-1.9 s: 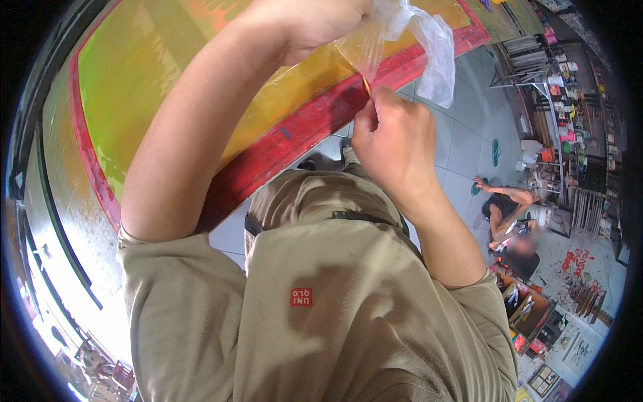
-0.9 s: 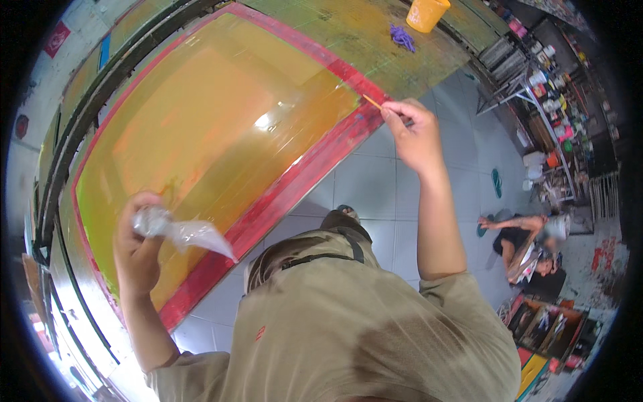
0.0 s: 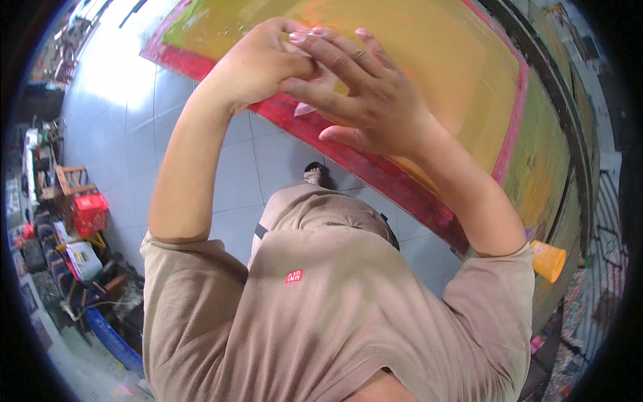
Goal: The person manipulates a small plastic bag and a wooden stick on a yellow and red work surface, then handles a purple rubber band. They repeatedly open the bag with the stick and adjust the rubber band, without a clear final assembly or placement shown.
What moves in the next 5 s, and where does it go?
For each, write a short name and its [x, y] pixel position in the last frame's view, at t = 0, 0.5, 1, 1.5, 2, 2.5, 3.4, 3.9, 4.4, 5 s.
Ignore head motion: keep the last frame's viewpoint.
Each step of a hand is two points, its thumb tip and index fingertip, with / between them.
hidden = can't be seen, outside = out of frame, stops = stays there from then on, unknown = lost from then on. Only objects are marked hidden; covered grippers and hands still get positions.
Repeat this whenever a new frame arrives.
crumpled clear plastic tape strip: [305, 105] [341, 103] [350, 117] [349, 115] [351, 116] [351, 118] [359, 123] [364, 127] [370, 132] [376, 135]
left hand: [316, 61]/[319, 41] [267, 41]/[251, 27] [289, 54]/[269, 29] [293, 48]/[272, 25] unknown
right hand: [329, 134]/[291, 85] [341, 123]/[344, 91] [369, 124]/[378, 120] [374, 129]/[378, 124] [378, 132]/[378, 130] [377, 136]/[383, 130] [381, 143]/[393, 137] [387, 149]/[400, 145] [398, 158]/[405, 154] [404, 164]/[412, 160]

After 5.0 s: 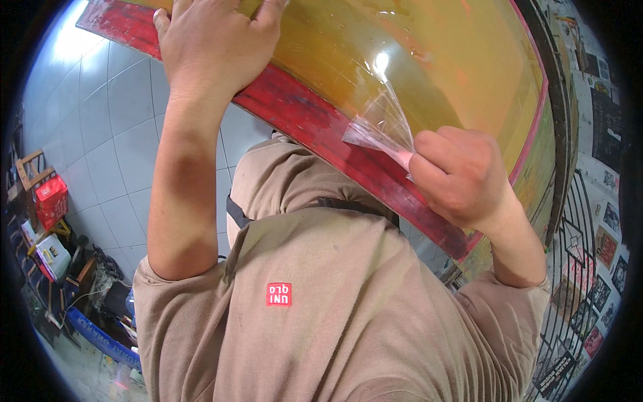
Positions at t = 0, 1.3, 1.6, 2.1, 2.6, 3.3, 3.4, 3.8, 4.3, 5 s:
crumpled clear plastic tape strip: [387, 132] [410, 145] [409, 146] [416, 152] [413, 155] [441, 193] stops
purple stringy bundle: [502, 241] [502, 241] [502, 241] [502, 241] [502, 241] [502, 241] [497, 243] [535, 274] [536, 272] [538, 268]
right hand: [417, 175]/[429, 174] [435, 192]/[442, 188] [435, 196]/[440, 191] [441, 201]/[455, 203] [427, 204]/[451, 200] [505, 243]/[523, 238] [495, 245]/[510, 238] [530, 279]/[541, 274] [513, 254]/[514, 248] [540, 275]/[546, 265]

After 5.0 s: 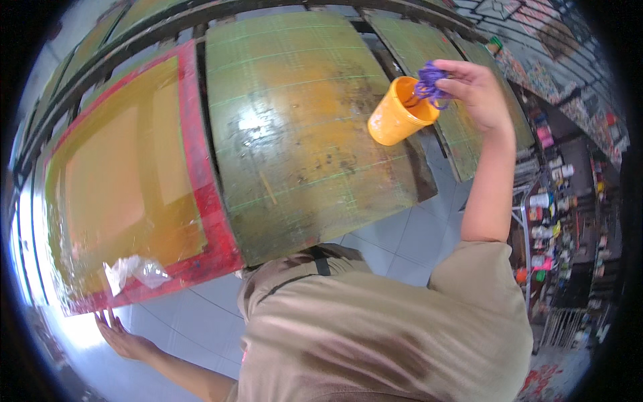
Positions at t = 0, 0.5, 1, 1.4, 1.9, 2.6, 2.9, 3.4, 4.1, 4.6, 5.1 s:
crumpled clear plastic tape strip: [134, 271] [134, 271] [134, 271] [134, 271] [134, 271] [134, 271] [134, 271] [134, 271] [123, 271] [117, 277] [124, 269]
purple stringy bundle: [430, 84] outside [100, 264] [113, 273] [103, 252] [122, 270] [123, 267] [130, 266] [131, 264] [118, 267] [120, 259]
left hand: [100, 322]/[94, 311] [89, 269]/[81, 264] [90, 271]/[83, 261] [93, 272]/[84, 260] [91, 274]/[83, 258] [92, 273]/[85, 261] [92, 275]/[84, 264] [88, 275]/[82, 265] stops
right hand: [438, 83]/[430, 65] outside [105, 257]/[98, 264] [122, 274]/[115, 282] [114, 259]/[108, 265] [126, 266]/[114, 265] [142, 286]/[120, 276] [147, 289]/[126, 272] [131, 265]/[120, 258] [126, 280]/[121, 280] [130, 272]/[125, 272]

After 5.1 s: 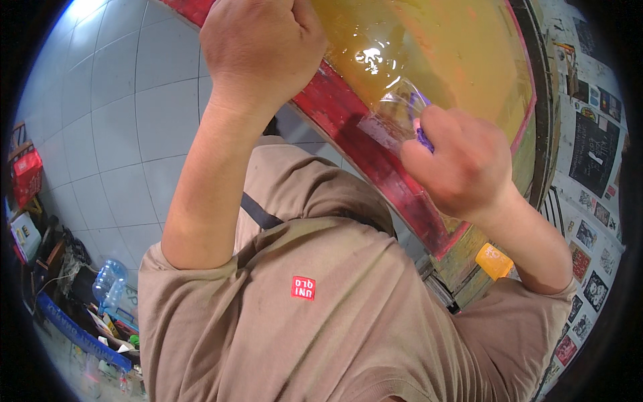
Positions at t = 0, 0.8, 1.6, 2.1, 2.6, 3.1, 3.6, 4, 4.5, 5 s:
crumpled clear plastic tape strip: [392, 118] [394, 130] [395, 126] [396, 129] [396, 133] [413, 130] [428, 127] stops
purple stringy bundle: [420, 120] [419, 124] [417, 119] [417, 122] [419, 127] [430, 123] [444, 137] stops
right hand: [417, 153]/[436, 166] [417, 164]/[433, 174] [418, 163]/[430, 168] [423, 164]/[426, 165] [421, 170]/[428, 168] [427, 167]/[432, 162] [430, 182]/[440, 171] [428, 187]/[438, 186] [427, 190]/[439, 187] [424, 193]/[434, 187]

